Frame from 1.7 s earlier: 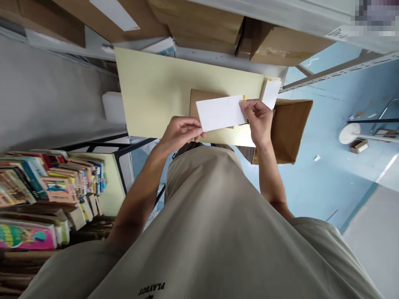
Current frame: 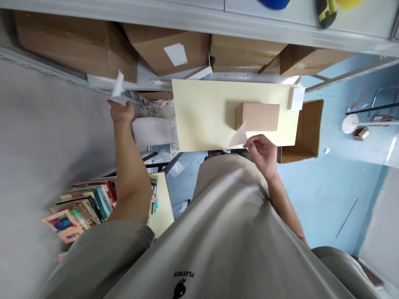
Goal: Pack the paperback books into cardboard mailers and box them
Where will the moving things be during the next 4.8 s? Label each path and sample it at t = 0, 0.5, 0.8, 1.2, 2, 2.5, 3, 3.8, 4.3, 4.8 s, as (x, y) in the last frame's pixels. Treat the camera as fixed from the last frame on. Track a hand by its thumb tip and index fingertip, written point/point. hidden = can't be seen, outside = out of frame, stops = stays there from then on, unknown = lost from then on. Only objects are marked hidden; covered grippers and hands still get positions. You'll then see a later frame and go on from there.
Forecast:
white shipping label with yellow corner: (239, 136) (257, 138) (262, 117) (274, 122) (259, 120) (253, 117) stops
right hand: (247, 139)/(248, 145) (255, 134)/(253, 137) (257, 136)/(256, 135) (288, 116)/(284, 120) (278, 117)/(274, 123) (267, 116)/(266, 120) (265, 118)/(265, 120) (265, 118)/(263, 120) (267, 119)/(264, 118) (257, 124)/(254, 118)

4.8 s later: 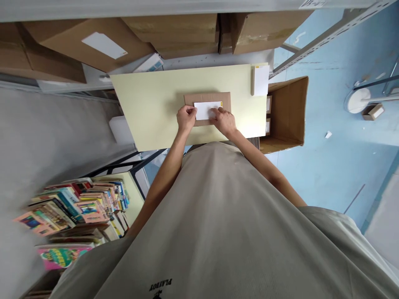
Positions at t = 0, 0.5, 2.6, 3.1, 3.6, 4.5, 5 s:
white shipping label with yellow corner: (208, 110) (209, 108) (211, 109) (222, 124) (233, 112) (283, 135) (272, 104)
small brown cardboard mailer: (208, 107) (208, 107) (208, 107) (220, 125) (229, 122) (281, 134) (272, 107)
left hand: (195, 109)/(195, 109) (195, 109)/(195, 109) (190, 127)/(189, 119) (198, 125)/(198, 120) (220, 124)/(215, 120) (285, 131)/(288, 118) (284, 117)/(282, 108)
right hand: (212, 117)/(210, 111) (203, 117)/(201, 113) (232, 117)/(232, 114) (239, 125)/(238, 122) unknown

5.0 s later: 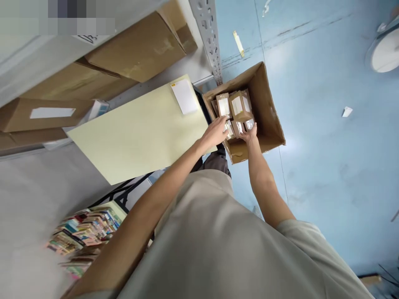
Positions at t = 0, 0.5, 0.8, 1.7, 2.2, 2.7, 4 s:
white shipping label with yellow corner: (238, 105) (246, 106) (246, 106) hidden hidden hidden hidden
small peach paperback with dark blue picture: (56, 251) (56, 251) (56, 251) (56, 251) (56, 251) (57, 250) (53, 209)
left hand: (228, 130)/(228, 117) (189, 158)/(191, 151) (173, 160)/(177, 154) (73, 237)/(75, 234) (78, 253)/(85, 247) (58, 255)/(64, 253) (56, 214)/(67, 209)
right hand: (255, 123)/(247, 125) (246, 132)/(241, 133) (230, 127)/(227, 127) (62, 201)/(58, 201) (38, 258)/(52, 246) (44, 254)/(52, 244) (52, 232)/(72, 217)

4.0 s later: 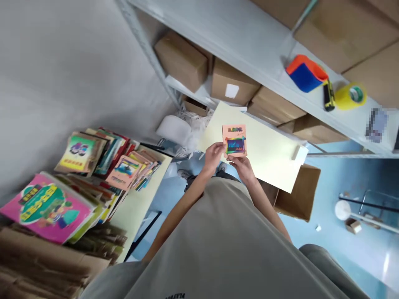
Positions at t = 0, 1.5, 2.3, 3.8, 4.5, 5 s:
small peach paperback with dark blue picture: (234, 141) (274, 145) (272, 149) (267, 144) (270, 149) (271, 153)
left hand: (226, 144)/(224, 146) (265, 145)/(257, 147) (261, 149)/(258, 149) (266, 149)/(259, 148) (254, 145)/(251, 145) (260, 152)/(256, 150)
right hand: (229, 155)/(230, 155) (283, 145)/(272, 145) (279, 149)/(270, 148) (279, 149)/(269, 142) (280, 152)/(268, 148) (279, 156)/(272, 151)

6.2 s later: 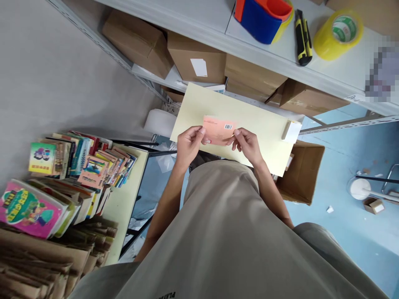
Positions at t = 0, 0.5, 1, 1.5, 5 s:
small peach paperback with dark blue picture: (219, 130) (236, 126) (229, 115) (206, 121) hidden
left hand: (206, 127)/(207, 131) (242, 146)/(250, 140) (222, 119)/(218, 113) (217, 121)/(220, 125) (191, 130)/(191, 129)
right hand: (235, 129)/(231, 139) (221, 133)/(217, 135) (237, 124)/(232, 118) (206, 139)/(199, 135) (195, 126)/(196, 128)

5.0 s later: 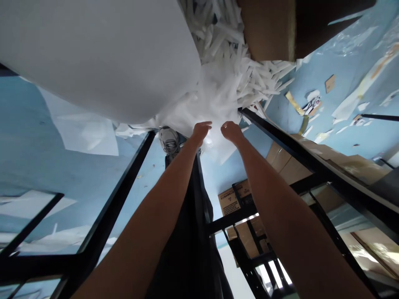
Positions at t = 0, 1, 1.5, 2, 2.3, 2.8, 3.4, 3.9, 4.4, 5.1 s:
small peach paperback with dark blue picture: hidden outside outside outside outside outside outside outside outside (292, 281)
white foam wrapping sheet: (213, 125) hidden hidden outside outside outside outside (278, 277) (293, 295) (293, 291)

